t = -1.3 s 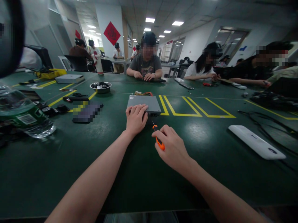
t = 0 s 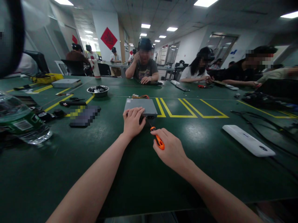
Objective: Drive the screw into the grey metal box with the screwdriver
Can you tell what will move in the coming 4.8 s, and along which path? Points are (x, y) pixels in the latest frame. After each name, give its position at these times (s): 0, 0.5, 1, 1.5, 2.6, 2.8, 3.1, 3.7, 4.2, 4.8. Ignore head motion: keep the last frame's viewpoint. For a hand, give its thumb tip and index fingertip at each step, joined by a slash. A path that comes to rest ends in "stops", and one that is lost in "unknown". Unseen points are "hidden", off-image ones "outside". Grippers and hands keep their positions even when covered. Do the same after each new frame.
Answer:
orange and black screwdriver: (155, 133) (168, 136) (166, 134) (166, 133) (167, 130) (168, 130) (169, 129) (167, 130) stops
right hand: (156, 140)/(152, 134) (167, 141)/(163, 138) (166, 138)/(162, 135) (167, 138)/(166, 135) (168, 137)/(166, 133) (168, 137)/(165, 135) (170, 135)/(168, 131) (170, 134)/(165, 126) (166, 135)/(168, 126) (170, 134)/(170, 129)

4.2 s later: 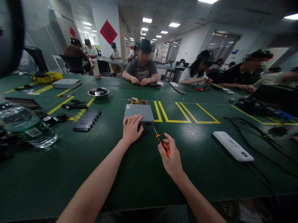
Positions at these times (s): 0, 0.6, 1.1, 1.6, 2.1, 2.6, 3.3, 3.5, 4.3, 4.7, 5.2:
orange and black screwdriver: (161, 141) (161, 140) (160, 142) (159, 140) (158, 141) (160, 141) (154, 144) (154, 144) (155, 143) (155, 142) (151, 143)
right hand: (160, 144)/(163, 135) (164, 143)/(165, 137) (160, 145)/(162, 138) (160, 147)/(156, 140) (160, 149)/(155, 149) (159, 147)/(156, 144) (154, 151)/(150, 148) (152, 154)/(149, 147) (155, 153)/(150, 148) (156, 153)/(150, 148) (155, 154)/(148, 150)

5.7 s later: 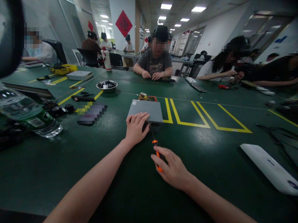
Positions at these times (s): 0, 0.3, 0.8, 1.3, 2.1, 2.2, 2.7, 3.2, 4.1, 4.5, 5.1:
right hand: (159, 162)/(152, 157) (159, 162)/(153, 157) (159, 162)/(153, 157) (155, 160)/(152, 157) (153, 157)/(152, 152) (152, 156)/(155, 146) (151, 157)/(153, 150) (151, 158)/(153, 151) (152, 157)/(153, 151) (152, 158)/(152, 154) (152, 157)/(154, 147)

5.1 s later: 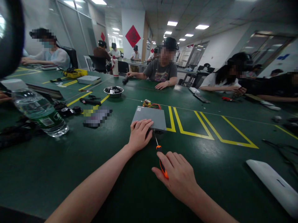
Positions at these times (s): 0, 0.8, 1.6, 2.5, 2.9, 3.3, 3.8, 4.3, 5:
orange and black screwdriver: (160, 153) (158, 155) (159, 156) (158, 156) (160, 156) (169, 156) stops
right hand: (155, 165)/(158, 156) (157, 168)/(154, 162) (159, 165)/(155, 159) (154, 167)/(154, 155) (157, 166)/(155, 161) (164, 162)/(163, 160) (164, 163)/(163, 160) (166, 159)/(165, 153) (173, 169)/(166, 164)

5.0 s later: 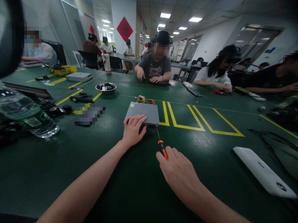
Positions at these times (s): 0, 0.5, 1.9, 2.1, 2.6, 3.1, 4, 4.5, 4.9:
orange and black screwdriver: (162, 148) (155, 160) hidden (168, 146) (161, 154) (163, 150) (163, 149) stops
right hand: (165, 159)/(159, 156) (162, 155)/(157, 149) unknown

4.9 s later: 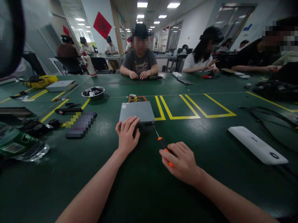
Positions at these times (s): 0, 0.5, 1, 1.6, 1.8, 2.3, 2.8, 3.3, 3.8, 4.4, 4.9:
orange and black screwdriver: (162, 144) (163, 145) (163, 146) (161, 147) (162, 146) (162, 146) (161, 147) (159, 148) (161, 148) (159, 148) (157, 149)
right hand: (164, 155)/(159, 153) (163, 156)/(160, 150) (162, 157)/(160, 150) (162, 157)/(159, 154) (160, 158)/(160, 151) (158, 160)/(159, 151) (158, 159)/(158, 152) (156, 161)/(156, 152) (162, 157)/(156, 152) (158, 157)/(154, 152) (158, 158)/(154, 153)

